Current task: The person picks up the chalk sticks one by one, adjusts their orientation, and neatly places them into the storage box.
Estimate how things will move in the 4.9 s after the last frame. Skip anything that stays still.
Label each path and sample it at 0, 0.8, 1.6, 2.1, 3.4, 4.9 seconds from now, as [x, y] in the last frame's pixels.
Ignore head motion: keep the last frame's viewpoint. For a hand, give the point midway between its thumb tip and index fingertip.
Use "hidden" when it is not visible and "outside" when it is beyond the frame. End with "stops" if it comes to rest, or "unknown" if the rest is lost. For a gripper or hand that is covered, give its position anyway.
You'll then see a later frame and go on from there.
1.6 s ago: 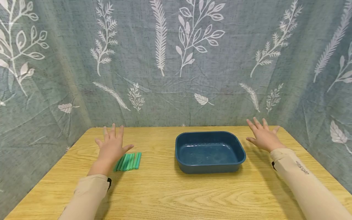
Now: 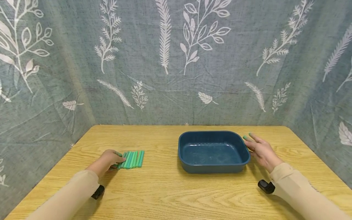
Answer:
green chalk stick: [122, 161] [123, 162] [124, 162] [123, 162] [140, 155] [177, 148]
left hand: [118, 156] [119, 161] [120, 159] [119, 159] [137, 151] [171, 144]

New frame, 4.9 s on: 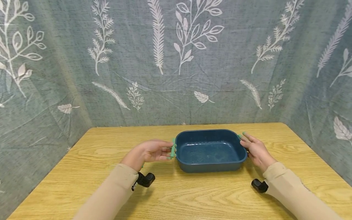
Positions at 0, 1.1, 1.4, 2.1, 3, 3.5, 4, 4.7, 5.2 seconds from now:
green chalk stick: [173, 148] [195, 139] [199, 136] [213, 137] [225, 142] [229, 149] [231, 152] stops
left hand: [168, 144] [189, 135] [193, 132] [205, 133] [217, 139] [221, 146] [219, 144] [205, 131] [194, 135]

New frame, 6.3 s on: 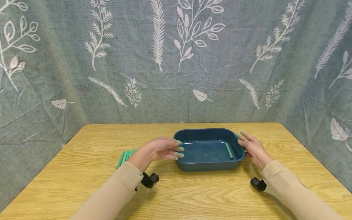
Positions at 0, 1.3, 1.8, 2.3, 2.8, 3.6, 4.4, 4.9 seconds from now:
left hand: [173, 142] [145, 144] [132, 147] [118, 147] [112, 148] [117, 155] [115, 156] [113, 157]

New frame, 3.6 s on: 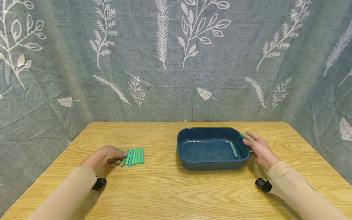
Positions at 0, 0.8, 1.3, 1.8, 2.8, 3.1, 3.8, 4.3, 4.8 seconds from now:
green chalk stick: [125, 158] [123, 158] [120, 159] [118, 158] [131, 151] [138, 149] [155, 143] [166, 138] [174, 136]
left hand: [121, 153] [119, 154] [117, 155] [114, 153] [126, 145] [134, 143] [150, 138] [159, 133] [167, 130]

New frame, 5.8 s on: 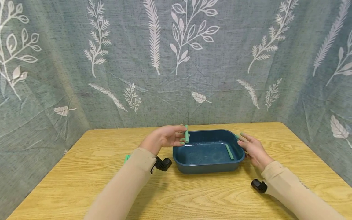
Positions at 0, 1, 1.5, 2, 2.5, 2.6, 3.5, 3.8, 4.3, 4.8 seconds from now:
green chalk stick: [187, 134] [205, 133] [213, 138] [220, 148] [225, 153] stops
left hand: [180, 129] [198, 129] [205, 135] [212, 143] [215, 147] [215, 147] [212, 136] [199, 130] [177, 135] [169, 140]

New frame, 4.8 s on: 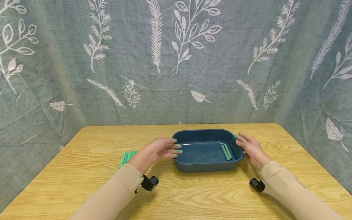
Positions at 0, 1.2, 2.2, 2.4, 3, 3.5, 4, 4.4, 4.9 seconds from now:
left hand: [168, 139] [141, 141] [117, 147] [113, 149] [116, 154] stops

